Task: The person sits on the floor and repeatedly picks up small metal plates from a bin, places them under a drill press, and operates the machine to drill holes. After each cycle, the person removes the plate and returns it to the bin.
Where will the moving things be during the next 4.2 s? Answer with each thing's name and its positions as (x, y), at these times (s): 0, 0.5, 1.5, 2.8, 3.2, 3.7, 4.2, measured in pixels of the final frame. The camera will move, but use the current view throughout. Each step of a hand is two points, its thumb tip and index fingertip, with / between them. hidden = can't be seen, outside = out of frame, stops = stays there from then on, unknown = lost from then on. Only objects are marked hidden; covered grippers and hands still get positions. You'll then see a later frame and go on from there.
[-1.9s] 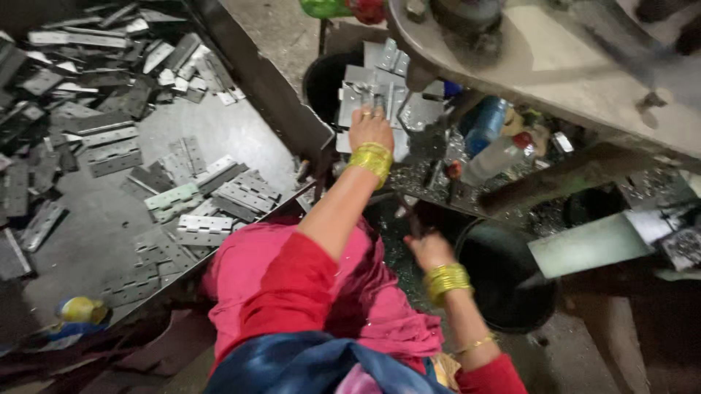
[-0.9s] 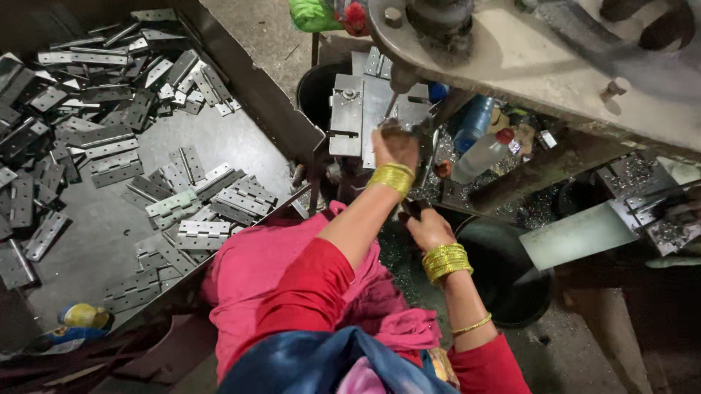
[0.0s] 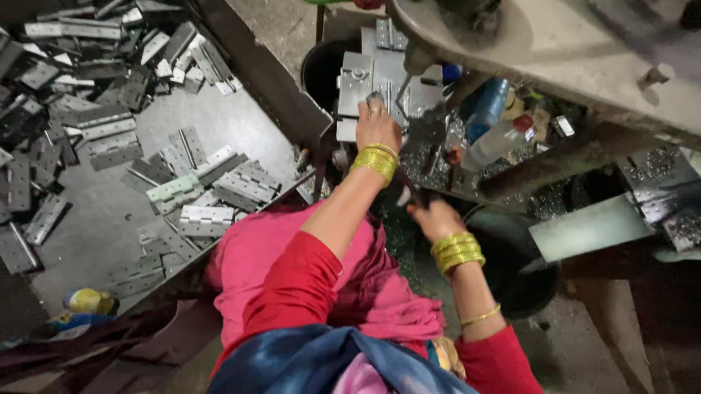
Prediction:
bent metal drill press lever: (414, 193) (410, 216) (418, 203) (411, 206) (411, 198) (408, 217) (410, 214)
steel hinge with holes: (389, 104) (388, 89) (390, 80) (390, 80) (391, 72) (392, 61) (389, 45)
steel hinge with holes: hidden hidden (259, 180) (387, 118) (385, 112) (388, 101) (383, 86)
left hand: (392, 129)/(385, 127) (388, 119)/(382, 108) (264, 195)/(264, 168) (394, 159)/(389, 152) (389, 135)/(378, 132) (391, 129)/(383, 122) (387, 122)/(381, 108)

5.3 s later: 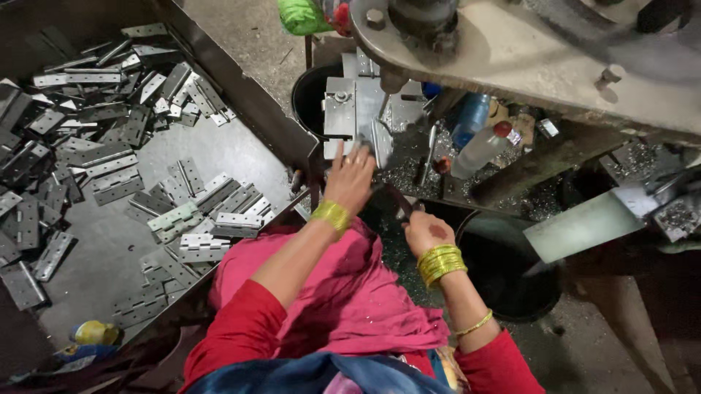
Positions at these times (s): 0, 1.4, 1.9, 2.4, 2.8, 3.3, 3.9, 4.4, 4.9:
bent metal drill press lever: (403, 202) (405, 229) (406, 224) (410, 212) (410, 208) (407, 202) (406, 226) (411, 217) (414, 209)
steel hinge with holes: (375, 140) (375, 131) (374, 123) (373, 111) (374, 109) (373, 109) (374, 100) stops
left hand: (366, 174)/(368, 162) (380, 151)/(368, 144) (382, 141)/(374, 136) (375, 138)/(370, 126) (373, 137)/(367, 128) (372, 138)/(364, 126) (375, 127)/(369, 118) (349, 170)/(350, 152) (244, 228)/(247, 206)
right hand: (404, 226)/(414, 227) (404, 233)/(415, 231) (404, 232)/(417, 230) (403, 236)/(417, 235) (405, 236)/(414, 225) (405, 231)/(421, 228) (405, 235)/(419, 228) (407, 232)/(422, 230) (414, 234)/(432, 228)

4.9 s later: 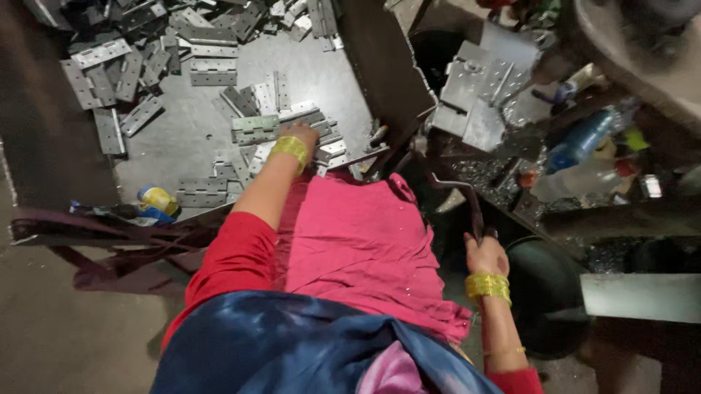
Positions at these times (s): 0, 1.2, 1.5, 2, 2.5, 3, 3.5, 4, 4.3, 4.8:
bent metal drill press lever: (474, 208) (478, 190) (457, 223) (458, 222) (467, 216) (462, 218) (456, 227) (483, 188) (498, 186) (485, 187)
steel hinge with holes: (498, 83) (498, 83) (501, 74) (507, 61) (507, 48) (511, 50) hidden hidden hidden hidden
steel hinge with holes: (307, 134) (483, 124) (484, 112) (488, 102) (490, 90) (493, 88) (496, 79) (509, 40) (509, 40) hidden
steel hinge with holes: hidden hidden hidden hidden hidden hidden hidden (468, 136) (489, 121) (478, 122)
left hand: (303, 160)/(312, 141) (465, 148)/(457, 142) (474, 134)/(464, 128) (475, 130)/(469, 120) (468, 125)/(466, 115) (470, 121)/(466, 112) (475, 110)/(473, 98) (449, 152)/(458, 142) (505, 140)/(502, 139) (473, 153)/(469, 148)
right hand: (465, 231)/(483, 233) (479, 211)/(487, 215) (455, 233)/(468, 237) (454, 230)/(467, 238) (451, 234)/(463, 243) (449, 235)/(460, 240) (451, 231)/(462, 239) (490, 184)/(524, 176) (495, 188)/(511, 190) (497, 186)/(513, 188)

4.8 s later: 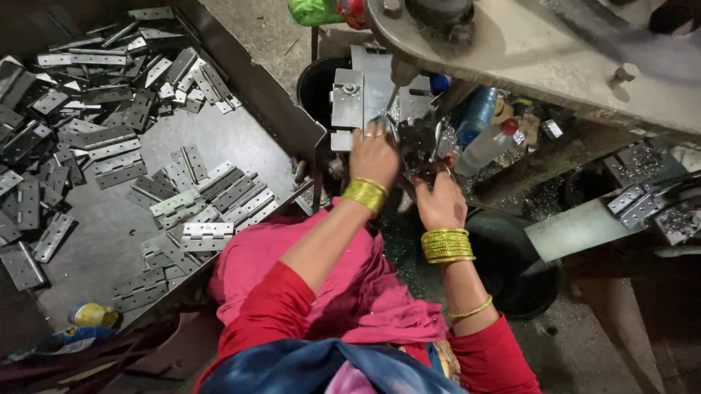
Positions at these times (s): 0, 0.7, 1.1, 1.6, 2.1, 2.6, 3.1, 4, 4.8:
bent metal drill press lever: (410, 183) (407, 188) (406, 185) (406, 196) (404, 183) (403, 186) (409, 214) (409, 208) (410, 215)
steel hinge with holes: (383, 129) (386, 130) (395, 140) (397, 175) (377, 140) (379, 135) (379, 121) (378, 103) (379, 93)
left hand: (390, 157)/(386, 153) (392, 161)/(400, 142) (373, 146)/(377, 129) (390, 186)/(391, 164) (377, 165)/(382, 151) (379, 148)/(372, 133) (381, 143)/(373, 134) (379, 128)/(373, 120) (381, 121)/(375, 113)
right hand: (418, 179)/(434, 175) (414, 183)/(424, 177) (416, 173)/(425, 161) (405, 188)/(413, 175) (412, 178)/(431, 170) (402, 192)/(423, 190) (400, 230)/(415, 231) (406, 228)/(420, 230) (407, 232)/(421, 231)

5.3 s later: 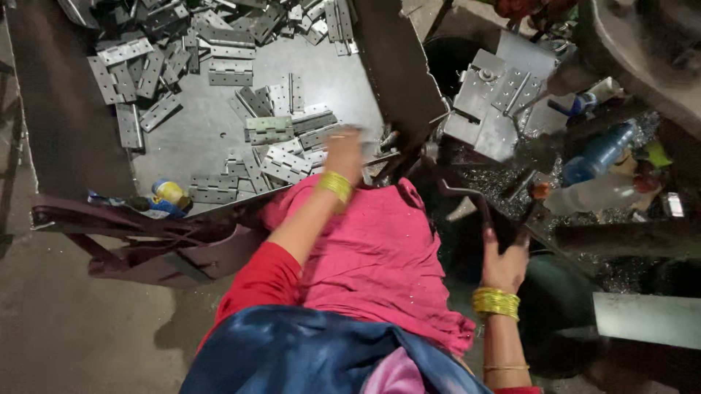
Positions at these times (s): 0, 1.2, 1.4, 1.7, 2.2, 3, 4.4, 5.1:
bent metal drill press lever: (484, 211) (473, 215) (472, 222) (481, 216) (466, 233) (467, 235) (502, 203) (485, 205)
steel hinge with holes: (516, 93) (516, 93) (516, 93) (516, 93) (524, 82) (537, 56) hidden hidden
steel hinge with holes: hidden (371, 131) (497, 134) (492, 130) (493, 124) (502, 101) (536, 48) (536, 48)
steel hinge with holes: hidden hidden hidden hidden hidden hidden (530, 121) (498, 122)
left hand: (365, 152)/(369, 136) (365, 120)/(366, 113) (466, 157)/(468, 151) (481, 162)/(474, 158) (483, 146)/(478, 138) (492, 131)/(489, 116) (520, 143)/(524, 134) (492, 145)/(481, 139)
right hand: (482, 235)/(504, 230) (460, 234)/(475, 232) (461, 236)/(476, 234) (469, 228)/(482, 227) (462, 239)/(477, 241) (462, 240)/(481, 241) (505, 203)/(536, 196) (473, 223)/(486, 226)

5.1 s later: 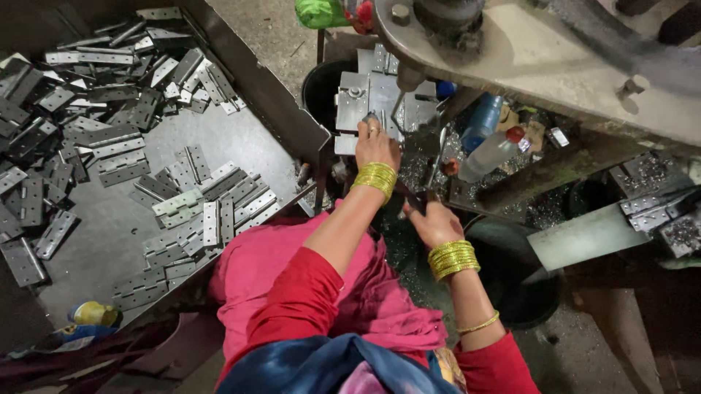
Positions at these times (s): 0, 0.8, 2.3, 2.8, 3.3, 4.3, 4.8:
bent metal drill press lever: (410, 197) (414, 211) (415, 206) (390, 182) (389, 181) (408, 228) (411, 222)
steel hinge with holes: (384, 125) (384, 119) (385, 95) (385, 95) (385, 95) (388, 87) (387, 78)
steel hinge with holes: hidden hidden (212, 219) (313, 179) (350, 190) (384, 125) (385, 120)
left hand: (392, 144)/(382, 143) (389, 140)/(380, 131) (246, 208)/(235, 203) (304, 191)/(299, 184) (346, 197)/(344, 185) (387, 149)/(379, 145) (385, 144)/(381, 138)
right hand: (405, 217)/(420, 215) (407, 236)/(420, 235) (415, 230)/(431, 224) (377, 213)/(387, 198) (382, 209)/(394, 193) (406, 235)/(419, 232) (407, 229)/(420, 228)

